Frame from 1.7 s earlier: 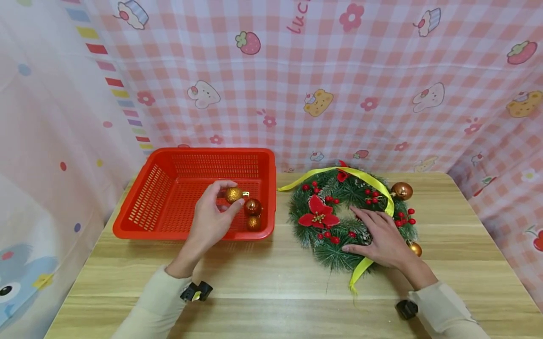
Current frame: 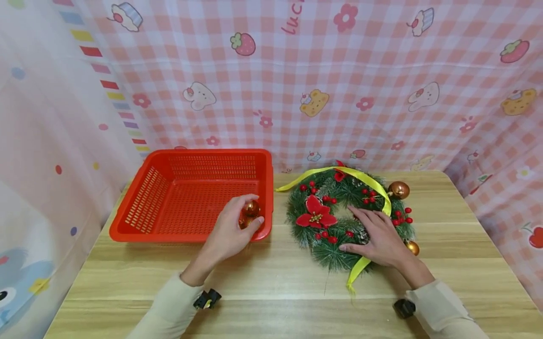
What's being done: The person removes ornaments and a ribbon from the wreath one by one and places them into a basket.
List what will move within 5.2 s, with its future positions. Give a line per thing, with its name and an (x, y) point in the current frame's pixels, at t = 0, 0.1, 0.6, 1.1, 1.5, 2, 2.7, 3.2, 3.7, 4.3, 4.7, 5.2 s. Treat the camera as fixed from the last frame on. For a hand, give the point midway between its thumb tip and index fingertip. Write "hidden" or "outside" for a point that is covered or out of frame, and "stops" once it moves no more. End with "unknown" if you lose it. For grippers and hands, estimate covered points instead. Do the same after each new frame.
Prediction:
green Christmas wreath with yellow ribbon: (347, 217) (347, 217) (343, 215) (344, 219) (343, 219) (344, 219) (341, 222) stops
small matte gold ball ornament: (411, 249) (411, 249) (406, 254) (391, 275) (389, 275) (386, 275) (363, 284) (344, 285) (344, 284) (344, 286) (338, 286) (319, 276)
large shiny copper ball ornament: (400, 190) (400, 190) (400, 196) (408, 218) (407, 217) (402, 217) (399, 233) (395, 245) (394, 245) (395, 246) (393, 249) (380, 253)
left hand: (260, 207) (266, 207) (273, 205) stops
right hand: (340, 223) (340, 223) (335, 223) (327, 218) (333, 224) (339, 231) (325, 225) (322, 215) (367, 191) (355, 197) stops

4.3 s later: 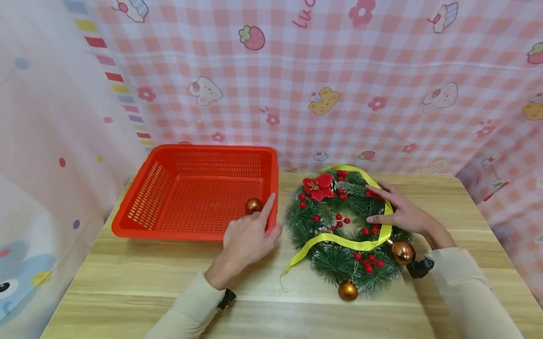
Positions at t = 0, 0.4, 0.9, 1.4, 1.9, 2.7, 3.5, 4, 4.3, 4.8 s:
small matte gold ball ornament: (348, 291) (342, 291) (323, 281) (322, 280) (322, 280) (323, 279) (318, 260) (322, 245) (327, 239) (331, 233)
large shiny copper ball ornament: (403, 252) (401, 256) (387, 260) stops
left hand: (276, 206) (276, 206) (277, 206) (279, 207) (312, 244) (322, 268) (326, 253) (331, 239) (337, 233) (338, 226)

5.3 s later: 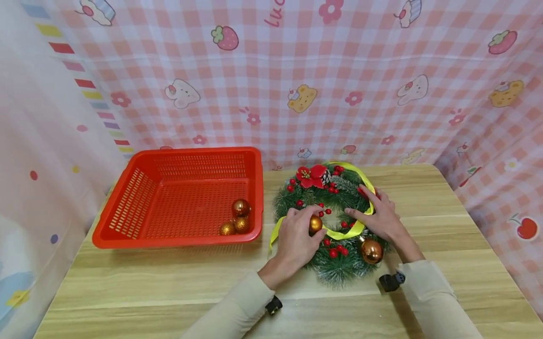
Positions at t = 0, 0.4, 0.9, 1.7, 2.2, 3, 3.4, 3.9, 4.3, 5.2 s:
small matte gold ball ornament: (314, 224) (307, 222) (301, 220) (288, 215) (261, 210) (223, 205) (209, 204) (201, 199) (199, 198) (222, 209)
left hand: (321, 217) (315, 214) (310, 212) (298, 207) (273, 201) (235, 196) (222, 194) (212, 191) (210, 190) (216, 190)

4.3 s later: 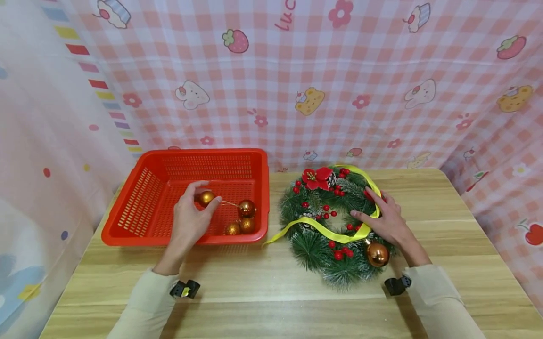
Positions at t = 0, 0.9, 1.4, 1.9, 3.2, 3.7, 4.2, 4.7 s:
small matte gold ball ornament: (207, 198) (230, 209) stops
large shiny copper ball ornament: (378, 254) (378, 254) (372, 256) (358, 258) (351, 263) (340, 262) stops
left hand: (217, 190) (223, 190) (264, 201) (272, 203) (272, 203) (271, 203) (272, 203) (297, 211)

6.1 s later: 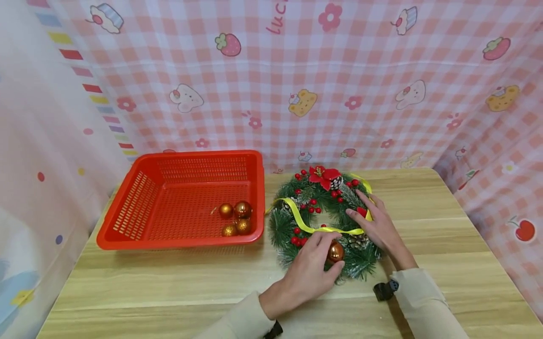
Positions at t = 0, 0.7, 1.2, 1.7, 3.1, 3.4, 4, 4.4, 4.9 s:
large shiny copper ball ornament: (334, 252) (327, 234) (320, 222) (318, 219) (309, 216) (305, 216) (294, 213) (295, 215) (281, 203)
left hand: (338, 245) (330, 226) (322, 213) (321, 212) (311, 207) (308, 205) (300, 202) (301, 204) (286, 194)

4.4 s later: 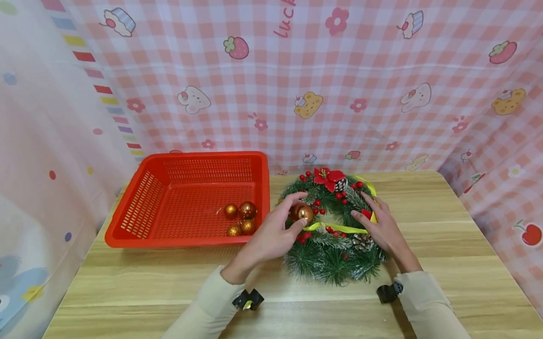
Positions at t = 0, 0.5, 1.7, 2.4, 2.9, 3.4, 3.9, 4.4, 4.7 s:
large shiny copper ball ornament: (302, 215) (290, 202) (224, 197) (203, 199) (195, 198) (203, 209) stops
left hand: (306, 205) (292, 195) (234, 190) (210, 192) (203, 192) (204, 192) (240, 202) (271, 206) (272, 206)

